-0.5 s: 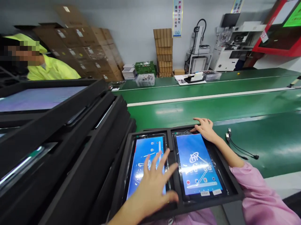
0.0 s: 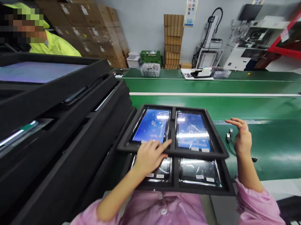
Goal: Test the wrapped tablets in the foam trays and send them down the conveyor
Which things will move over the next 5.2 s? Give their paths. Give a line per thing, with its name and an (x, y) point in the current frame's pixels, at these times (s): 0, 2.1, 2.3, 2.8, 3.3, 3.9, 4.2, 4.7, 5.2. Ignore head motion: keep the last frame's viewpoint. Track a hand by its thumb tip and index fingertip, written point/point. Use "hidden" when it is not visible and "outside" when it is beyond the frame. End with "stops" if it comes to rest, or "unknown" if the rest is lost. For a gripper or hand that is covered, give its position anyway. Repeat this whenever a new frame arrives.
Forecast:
black foam tray: (173, 133) (220, 105) stops
plastic-wrapped tablet: (153, 126) (208, 105) stops
plastic-wrapped tablet: (192, 131) (231, 104) stops
plastic-wrapped tablet: (155, 170) (156, 155) (156, 155) (154, 146) (154, 140) stops
plastic-wrapped tablet: (199, 172) (199, 155) (198, 154) (197, 146) stops
short black adapter cable: (230, 145) (230, 145) (230, 145) (230, 145) (230, 145) (231, 147) (237, 144) (219, 123) (185, 115)
short black adapter cable: (232, 137) (232, 137) (232, 137) (232, 137) (232, 137) (238, 144) (243, 143) (228, 122) (192, 113)
left hand: (167, 151)/(171, 141) (157, 121)/(156, 126) (158, 119)/(157, 125) (160, 118)/(155, 123) (157, 148)/(154, 137) (169, 160)/(176, 151) (171, 164)/(178, 156) (180, 160)/(184, 157) (183, 130)/(183, 121)

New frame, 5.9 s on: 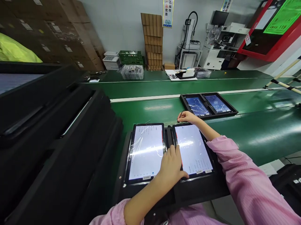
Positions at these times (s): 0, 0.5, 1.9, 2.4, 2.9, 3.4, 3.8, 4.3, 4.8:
short black adapter cable: (183, 120) (184, 119) (148, 124) (140, 124) (146, 121) (162, 119) (162, 120) (155, 119) (157, 121)
left hand: (186, 176)/(180, 148) (180, 183)/(179, 152) (152, 124)/(150, 120) (144, 125)/(145, 124) (151, 182)/(132, 156) (139, 176)/(117, 172) (140, 176)/(117, 171) (140, 176)/(118, 169) (143, 162)/(130, 148)
right hand: (177, 121)/(179, 120) (178, 122)/(180, 120) (137, 114)/(148, 123) (137, 128)/(141, 124) (138, 122)/(145, 122) (141, 118)/(146, 121) (140, 121)/(146, 122) (140, 121)/(144, 122) (162, 125)/(160, 119)

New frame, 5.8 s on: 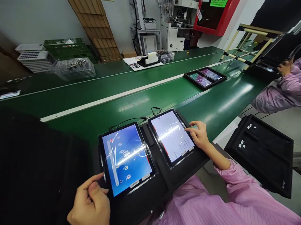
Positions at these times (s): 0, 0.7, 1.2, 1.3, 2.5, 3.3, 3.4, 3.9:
left hand: (93, 181)/(97, 174) (108, 180)/(109, 161) (109, 188)/(110, 160) (119, 180)/(111, 155) (114, 176)/(99, 158) (114, 170)/(105, 157) (113, 166)/(105, 157) (141, 133)/(132, 126)
right hand: (191, 129)/(185, 130) (195, 128)/(188, 126) (195, 133)/(185, 128) (194, 134)/(185, 127) (191, 129)/(184, 131) (186, 128)/(178, 124) (172, 127)/(166, 121) (182, 145)/(173, 135)

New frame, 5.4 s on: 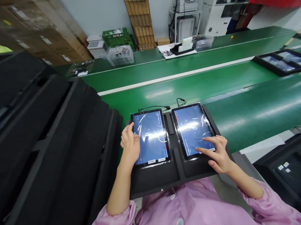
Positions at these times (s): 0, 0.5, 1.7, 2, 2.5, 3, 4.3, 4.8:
left hand: (135, 133)/(133, 123) (136, 131)/(133, 123) (133, 147)/(129, 134) (131, 149)/(133, 135) (134, 148)/(136, 137) (135, 145)/(133, 135) (134, 145)/(132, 135) (148, 148)/(146, 137)
right hand: (209, 162)/(195, 149) (218, 164)/(205, 144) (208, 143)/(203, 131) (195, 154)/(188, 144) (210, 135)/(204, 125) (214, 132)/(210, 125) (213, 132)/(209, 126) (201, 146)/(194, 133)

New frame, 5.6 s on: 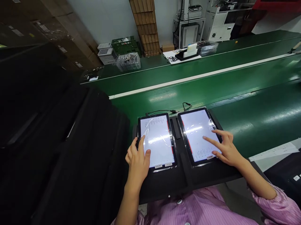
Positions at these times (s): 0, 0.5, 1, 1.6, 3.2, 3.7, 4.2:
plastic-wrapped tablet: (157, 141) (157, 141) (157, 141) (157, 141) (164, 143) (173, 143) (170, 151)
short black adapter cable: (160, 111) (160, 111) (160, 111) (160, 111) (162, 109) (172, 113) (162, 103)
left hand: (147, 148)/(143, 137) (147, 147)/(145, 138) (147, 147)/(139, 136) (142, 148)/(139, 137) (144, 186)/(147, 140) (171, 106)/(165, 95) (143, 110)/(160, 101)
right hand: (211, 151)/(202, 137) (221, 138)/(211, 138) (224, 134)/(216, 133) (218, 131)/(212, 131) unknown

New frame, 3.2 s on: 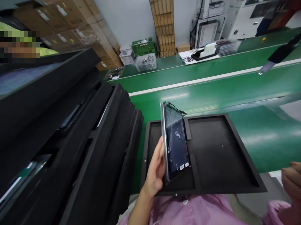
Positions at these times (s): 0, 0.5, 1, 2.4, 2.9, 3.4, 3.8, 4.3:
plastic-wrapped tablet: (175, 141) (184, 143) (181, 150) (190, 165) (180, 156) (172, 150) (167, 139) (171, 145)
short black adapter cable: hidden hidden hidden (215, 108) (215, 108) (215, 108) (205, 108) (209, 100)
short black adapter cable: (176, 108) (184, 113) (176, 102) (179, 113) (170, 108) (206, 49) (207, 107) (209, 101)
left hand: (156, 179)/(159, 137) (185, 107)/(179, 95) (160, 108)/(174, 101) (190, 139)/(188, 119) unknown

